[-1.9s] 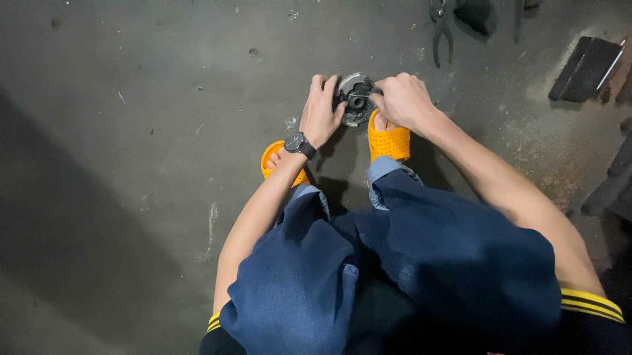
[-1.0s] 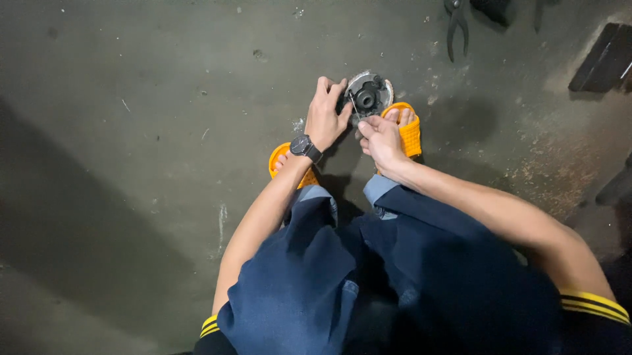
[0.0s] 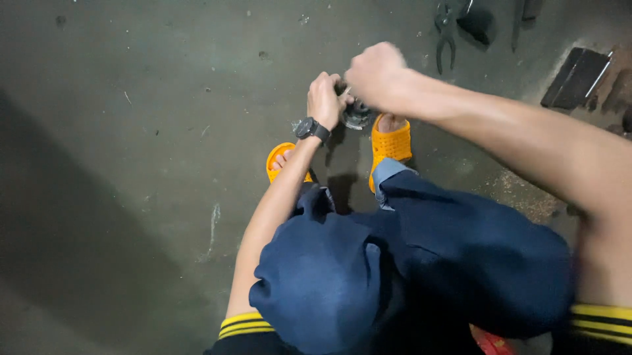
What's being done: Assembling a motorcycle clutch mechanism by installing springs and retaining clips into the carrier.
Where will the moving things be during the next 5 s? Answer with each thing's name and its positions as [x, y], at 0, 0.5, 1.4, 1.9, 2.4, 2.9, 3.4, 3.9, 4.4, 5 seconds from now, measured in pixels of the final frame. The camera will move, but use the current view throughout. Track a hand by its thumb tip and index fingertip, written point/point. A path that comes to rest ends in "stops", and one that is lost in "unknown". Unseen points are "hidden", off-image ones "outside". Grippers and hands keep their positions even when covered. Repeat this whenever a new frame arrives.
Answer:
round metal clutch assembly: [355, 108] [364, 90] [369, 101] [371, 100] [360, 104] [371, 98] [361, 63] [344, 24] stops
thin spring hook tool: [347, 91] [408, 76] [363, 112] [362, 111] [380, 88] [402, 60] hidden hidden hidden hidden
dark metal pliers: [445, 37] [445, 37] [445, 37] [445, 37] [445, 37] [445, 37] [445, 37] [448, 43] [434, 31] [423, 8]
left hand: [347, 94]/[338, 93] [367, 113]/[359, 75] [355, 108]/[348, 88] [356, 105]/[347, 93] [354, 97]/[343, 97] [360, 111]/[360, 79] [350, 95]/[357, 38] [364, 55]/[323, 5] [360, 59]/outside [358, 60]/[333, 1]
right hand: [363, 85]/[367, 87] [414, 78]/[422, 83] [371, 124]/[369, 119] [366, 120]/[363, 118] [363, 104]/[370, 101] [420, 69]/[424, 70] [440, 59]/[463, 38] [452, 60]/[458, 46] [441, 23]/[428, 19] [425, 2]/outside

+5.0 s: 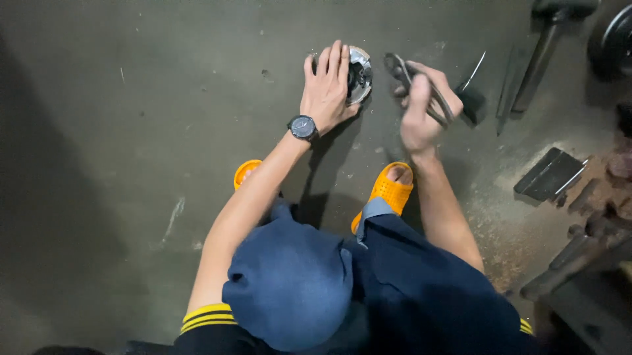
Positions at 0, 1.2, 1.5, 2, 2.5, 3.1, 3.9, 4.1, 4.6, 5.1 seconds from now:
dark metal pliers: [417, 86] [381, 91] [417, 83] [450, 83] [567, 140] [554, 166] stops
pair of thin metal rods: [508, 91] [508, 91] [508, 91] [508, 91] [508, 91] [498, 88] [524, 135] [530, 146] [548, 159] [548, 159]
black block with metal spike: [470, 103] [470, 103] [470, 103] [470, 103] [470, 103] [470, 103] [470, 103] [470, 103] [469, 104] [523, 157]
left hand: [356, 108]/[344, 51] [352, 95]/[358, 59] [353, 117]/[347, 52] [357, 109]/[345, 52] [362, 108]/[348, 54] [361, 109]/[347, 57] [359, 113]/[350, 58] [359, 112]/[352, 59] [358, 112]/[350, 58] [358, 110]/[345, 58]
right hand: [418, 82]/[405, 74] [383, 80]/[375, 88] [419, 71]/[405, 68] [437, 80]/[441, 113] [547, 131]/[548, 147] [493, 98]/[508, 85] [489, 156]/[499, 150] [511, 160]/[519, 156] [462, 118]/[486, 98] [520, 87]/[541, 89]

